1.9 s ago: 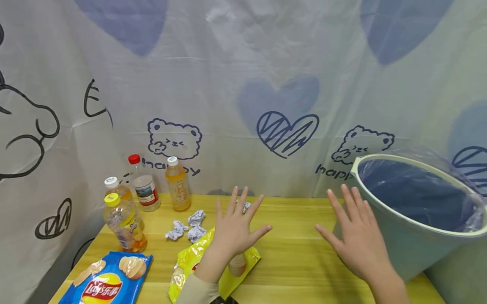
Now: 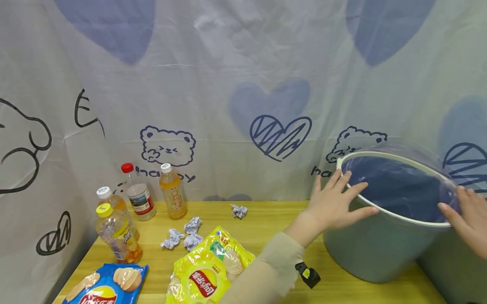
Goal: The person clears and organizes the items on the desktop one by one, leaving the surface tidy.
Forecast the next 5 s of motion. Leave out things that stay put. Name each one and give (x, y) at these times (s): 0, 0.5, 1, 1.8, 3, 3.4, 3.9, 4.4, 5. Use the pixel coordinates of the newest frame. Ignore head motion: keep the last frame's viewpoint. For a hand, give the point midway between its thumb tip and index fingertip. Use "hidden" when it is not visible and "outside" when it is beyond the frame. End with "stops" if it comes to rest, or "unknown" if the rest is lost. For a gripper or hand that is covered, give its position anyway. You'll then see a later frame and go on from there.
blue-gray trash bin with liner: (386, 218) (361, 212) (342, 209) (318, 207) stops
left hand: (364, 192) (343, 191) unknown
right hand: (438, 192) (408, 185) (384, 181) (355, 178) (350, 183) (349, 185) (352, 182) (361, 183) (362, 184)

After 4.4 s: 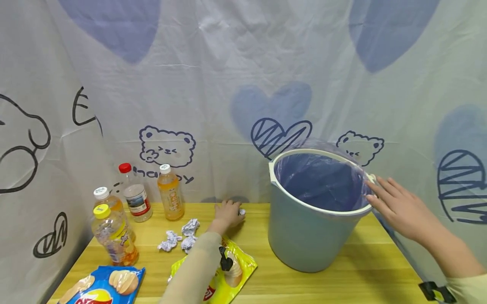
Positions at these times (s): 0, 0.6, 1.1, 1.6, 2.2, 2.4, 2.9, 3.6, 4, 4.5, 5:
crumpled white paper ball: (241, 212) (241, 213) (240, 210) (236, 201) (236, 185) (239, 177) (255, 166) (297, 162) (310, 159) (314, 153) hidden
left hand: (242, 206) (239, 210) (239, 207) (234, 199) (234, 183) (237, 176) (251, 165) (289, 162) (302, 158) (306, 154) (302, 153)

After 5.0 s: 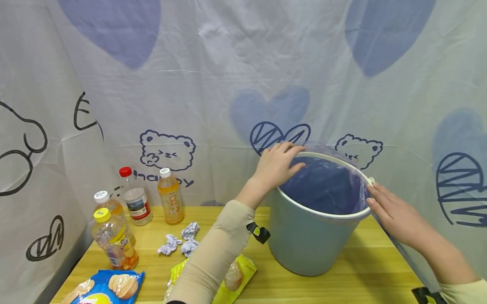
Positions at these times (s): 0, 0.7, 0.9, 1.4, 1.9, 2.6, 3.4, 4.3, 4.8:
yellow Lay's chip bag: (230, 280) (230, 280) (230, 280) (230, 280) (230, 280) (230, 280) (230, 280) (207, 296) (211, 300)
left hand: (300, 157) (282, 166) (273, 172) (253, 202) (240, 219) (215, 238) (194, 252) (192, 260) (199, 252)

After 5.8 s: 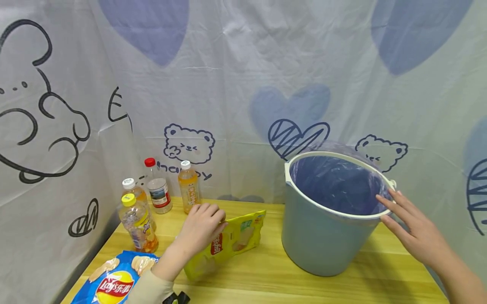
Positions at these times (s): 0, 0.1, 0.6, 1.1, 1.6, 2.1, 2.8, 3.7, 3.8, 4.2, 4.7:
yellow Lay's chip bag: (225, 242) (224, 236) (219, 210) (228, 168) (265, 138) (306, 146) (322, 175) (318, 187) (315, 191) (304, 191) (304, 191)
left hand: (225, 218) (224, 214) (216, 186) (223, 146) (252, 118) (297, 121) (306, 137) (317, 163) (315, 164) (301, 170) (276, 186)

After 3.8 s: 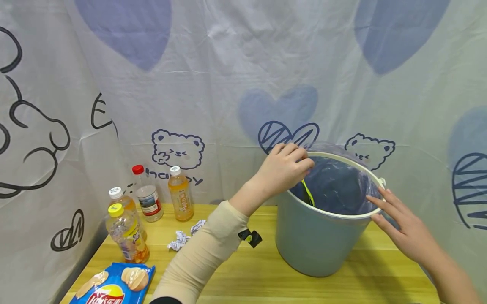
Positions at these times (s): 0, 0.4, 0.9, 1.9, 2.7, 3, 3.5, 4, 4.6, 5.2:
yellow Lay's chip bag: (306, 192) (295, 192) stops
crumpled white paper ball: (201, 245) (201, 245) (201, 245) (201, 245) (201, 245) (203, 241) (201, 243) (204, 231) (210, 222) (227, 210)
left hand: (305, 167) (291, 173) (267, 190) (224, 209) (211, 232) (212, 239) (208, 240) (212, 227) (216, 217) (233, 206)

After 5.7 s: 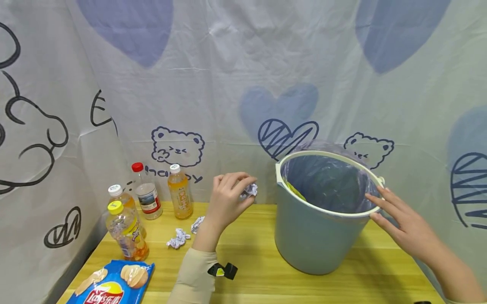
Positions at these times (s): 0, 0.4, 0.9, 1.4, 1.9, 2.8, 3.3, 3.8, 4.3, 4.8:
crumpled white paper ball: (250, 190) (263, 179) (277, 166) (291, 165) (304, 167) (311, 170) hidden hidden hidden hidden
left hand: (252, 185) (264, 174) (277, 166) (292, 164) (305, 166) (315, 171) (311, 169) (299, 174) (282, 191) (260, 206)

